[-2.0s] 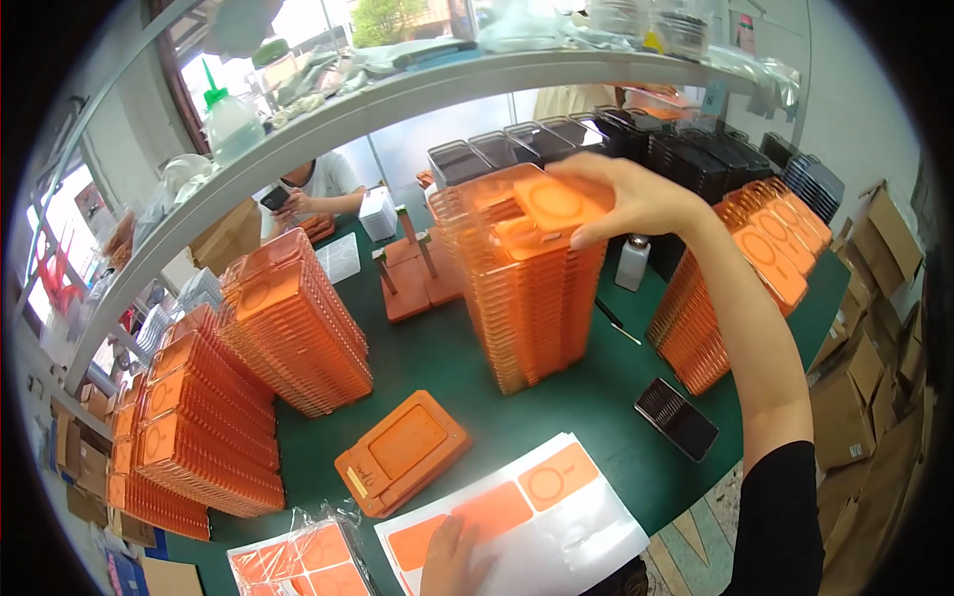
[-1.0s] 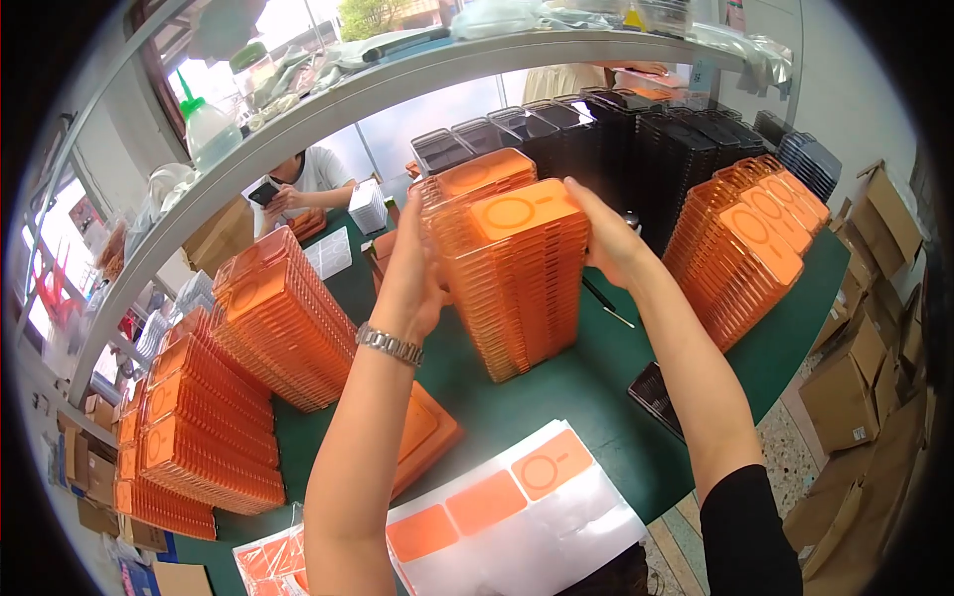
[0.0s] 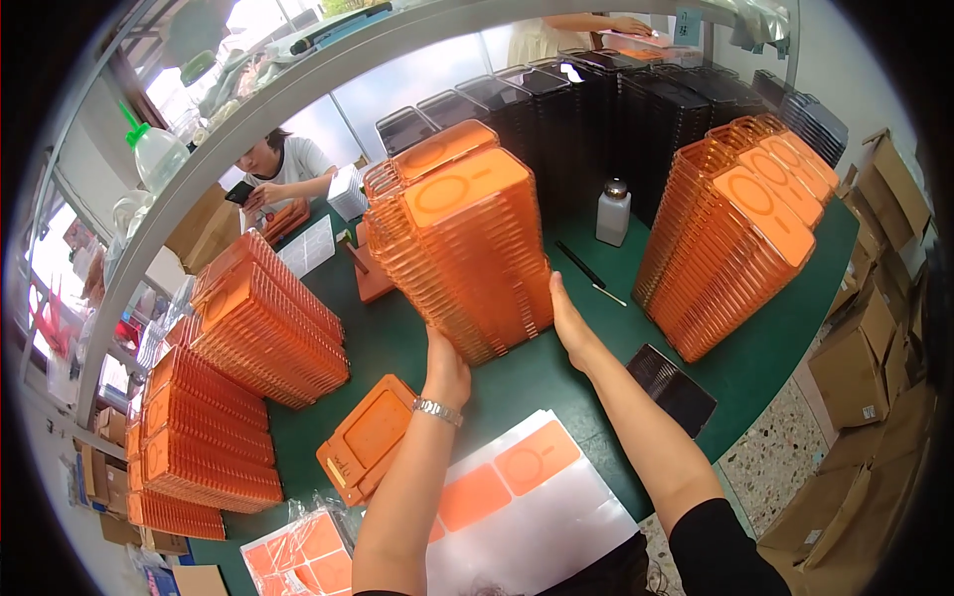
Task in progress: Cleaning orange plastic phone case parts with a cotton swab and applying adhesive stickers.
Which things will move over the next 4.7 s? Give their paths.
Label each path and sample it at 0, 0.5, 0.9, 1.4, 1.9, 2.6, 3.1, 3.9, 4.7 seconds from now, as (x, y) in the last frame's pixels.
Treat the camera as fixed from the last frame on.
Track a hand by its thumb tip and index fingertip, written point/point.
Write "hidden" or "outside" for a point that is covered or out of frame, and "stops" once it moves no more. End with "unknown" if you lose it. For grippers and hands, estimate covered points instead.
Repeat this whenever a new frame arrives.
left hand: (430, 308)/(452, 298) (389, 304)/(413, 280) (392, 299)/(415, 278) (400, 315)/(419, 289) unknown
right hand: (555, 271)/(545, 273) (558, 256)/(538, 235) (550, 262)/(532, 238) (562, 266)/(536, 247) (555, 287)/(540, 252) (563, 283)/(537, 262) (574, 283)/(540, 260) (565, 291)/(542, 257) (550, 276)/(539, 260)

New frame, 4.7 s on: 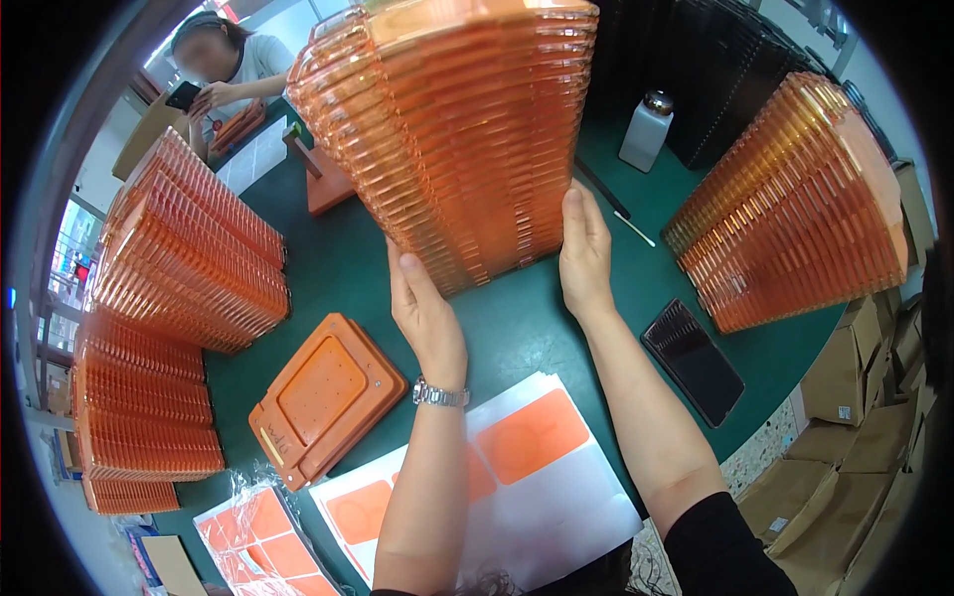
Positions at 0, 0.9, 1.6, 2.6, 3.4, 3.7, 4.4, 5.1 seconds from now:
right hand: (575, 192)/(555, 171) (562, 199)/(564, 169) (589, 194)/(544, 158) (635, 172)/(596, 162) (634, 164)/(584, 170) (618, 174)/(583, 164) (617, 181)/(588, 167) (637, 170)/(603, 166)

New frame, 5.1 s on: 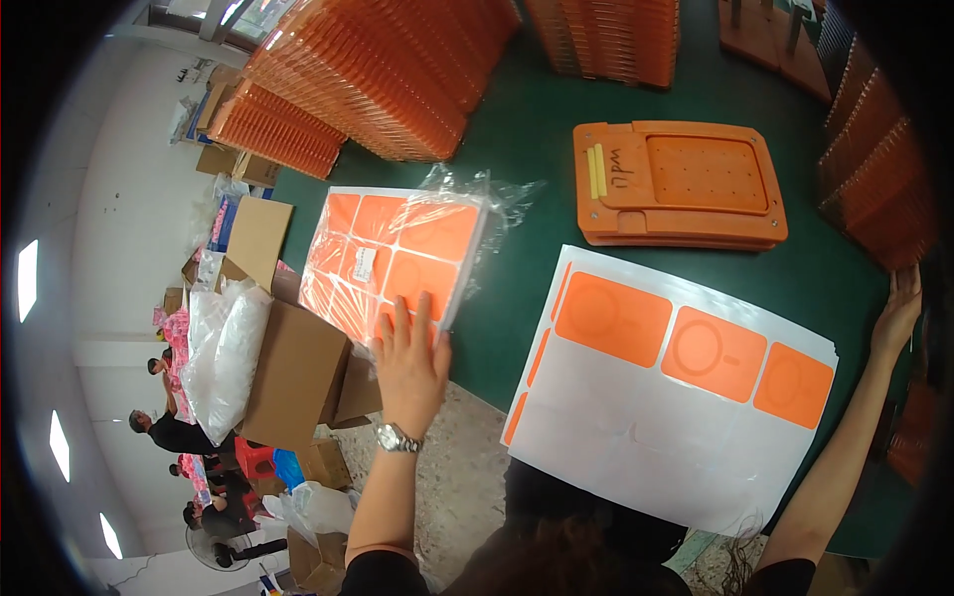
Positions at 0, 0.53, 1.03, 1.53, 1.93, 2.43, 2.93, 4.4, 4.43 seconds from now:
plastic-wrapped pack of orange stickers: (391, 261) (333, 238) (324, 244) (334, 238) stops
white sheets with orange stickers: (674, 396) (674, 396) (674, 396) (679, 390) (669, 394) (594, 353) (586, 341) (630, 360) (630, 360)
black craft knife: (917, 275) (917, 275) (917, 275) (917, 275) (917, 275) (917, 275) (917, 275) (923, 340) (916, 355)
left hand: (443, 336)/(423, 295) (364, 295)/(352, 264) (357, 296)/(347, 267) (505, 368)/(522, 323) (470, 329)/(497, 298) (385, 273)/(408, 256) (465, 299)/(463, 250) (486, 308)/(494, 262) (485, 307)/(492, 259)
right hand: (923, 290)/(916, 260) (922, 292)/(916, 264) (923, 285)/(913, 257) (849, 482)/(853, 429) (823, 470)/(812, 406) (760, 413)/(725, 348) (786, 387)/(784, 357) (907, 376)/(904, 355) (898, 393)/(897, 369)

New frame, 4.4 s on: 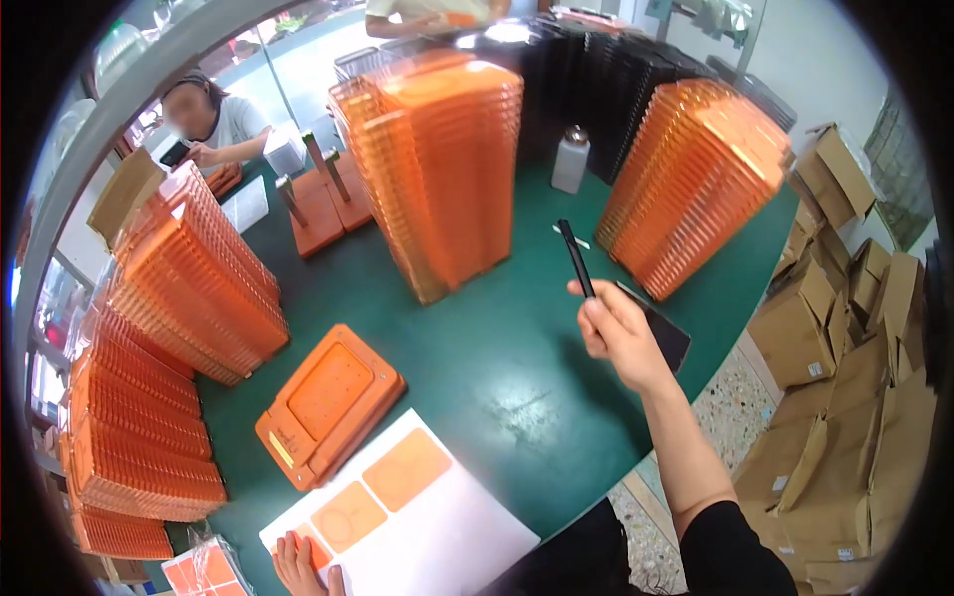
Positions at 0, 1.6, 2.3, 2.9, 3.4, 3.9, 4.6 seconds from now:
black craft knife: (575, 261) (500, 425) (499, 447) (470, 440) (468, 449) (442, 471) (438, 478)
orange jig marked 17pm: (329, 404) (332, 402) (356, 441) (362, 455) (372, 455) stops
left hand: (333, 565)/(305, 537) (253, 450)/(267, 437) (296, 503)/(272, 469) (312, 534)/(283, 499) (320, 545)/(289, 512) (315, 547)/(290, 513) (320, 541)/(295, 507)
right hand: (589, 298)/(573, 290) (540, 375)/(465, 421) (488, 452)/(478, 453) (471, 434)/(460, 429) (467, 437)/(453, 431) (445, 461)/(433, 452) (440, 477)/(427, 467)

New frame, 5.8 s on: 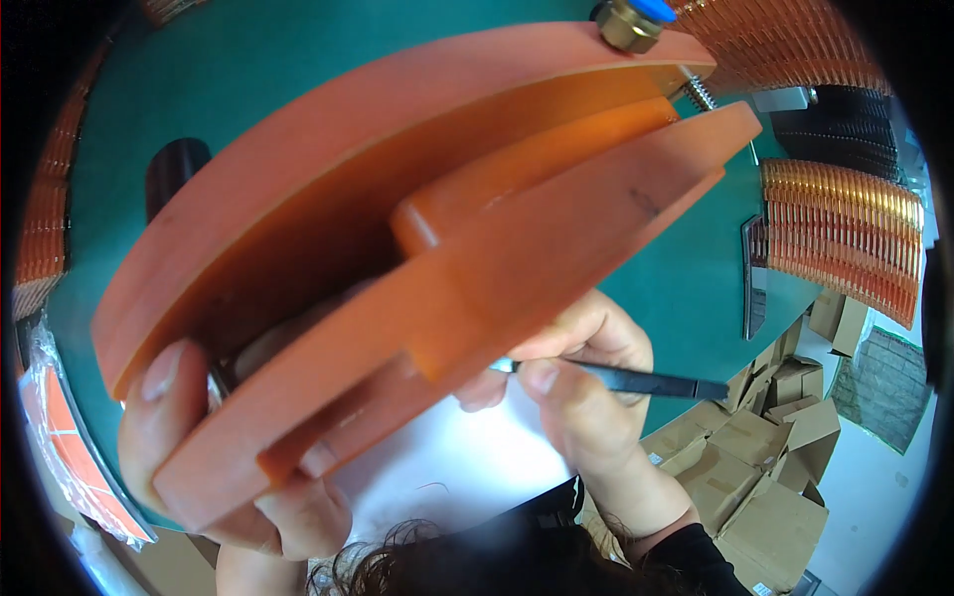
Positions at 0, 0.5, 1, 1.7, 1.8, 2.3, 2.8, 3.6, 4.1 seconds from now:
black craft knife: (619, 378) (660, 401) (764, 467) (727, 432) (735, 407) (740, 340) (738, 348) (715, 390) (708, 407)
orange jig marked 17pm: (417, 261) (431, 182) (625, 464) (487, 415) (491, 384) (503, 348) (516, 366) (515, 371) (508, 365)
left hand: (218, 470)/(130, 342) (164, 333)/(141, 204) unknown
right hand: (519, 378)/(530, 357) (637, 398)/(619, 375) (755, 477)/(755, 454) (690, 428)/(697, 417) (691, 396)/(697, 391) (692, 323)/(687, 324) (677, 336)/(670, 335) (639, 415)/(634, 413) (639, 435)/(634, 436)

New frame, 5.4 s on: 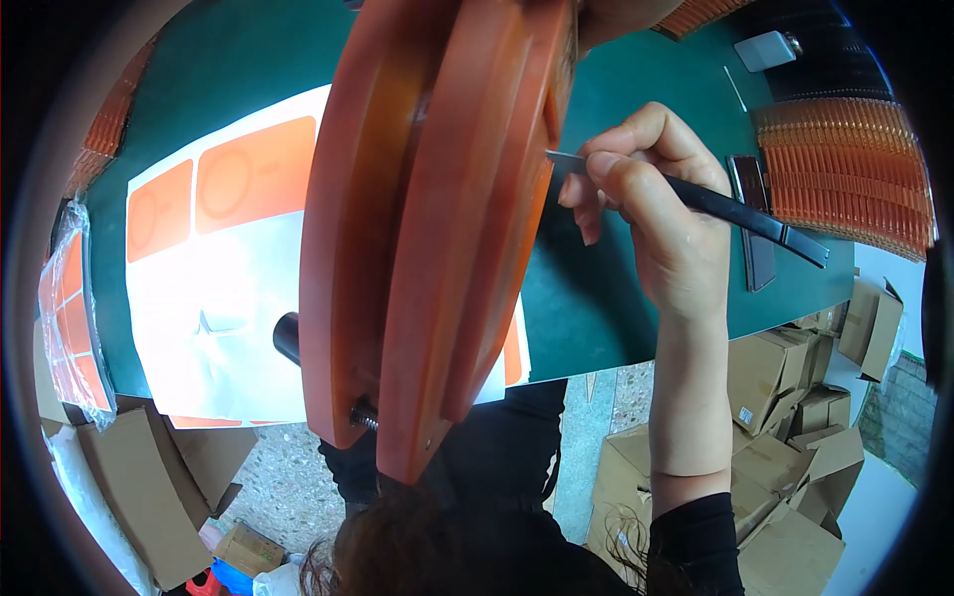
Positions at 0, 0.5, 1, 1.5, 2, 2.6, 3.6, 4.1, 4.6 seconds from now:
black craft knife: (692, 195) (674, 213) (651, 287) (686, 282) (700, 291) (636, 302) (627, 315) (617, 321) (636, 302)
orange jig marked 17pm: (432, 223) (423, 223) (412, 224) (359, 190) (329, 169) (294, 219) (289, 233) (287, 226) (295, 226)
left hand: (551, 63)/(529, 64) (521, 67)/(512, 66) (473, 66)/(475, 63) outside outside (115, 136)/(154, 34) unknown
right hand: (606, 162)/(595, 164) (566, 192)/(556, 195) (536, 305)/(533, 296) (635, 274)/(628, 258) (647, 279)/(632, 266) (470, 250)/(472, 206) (429, 233)/(429, 195) (430, 226)/(425, 199) (411, 226)/(399, 187)

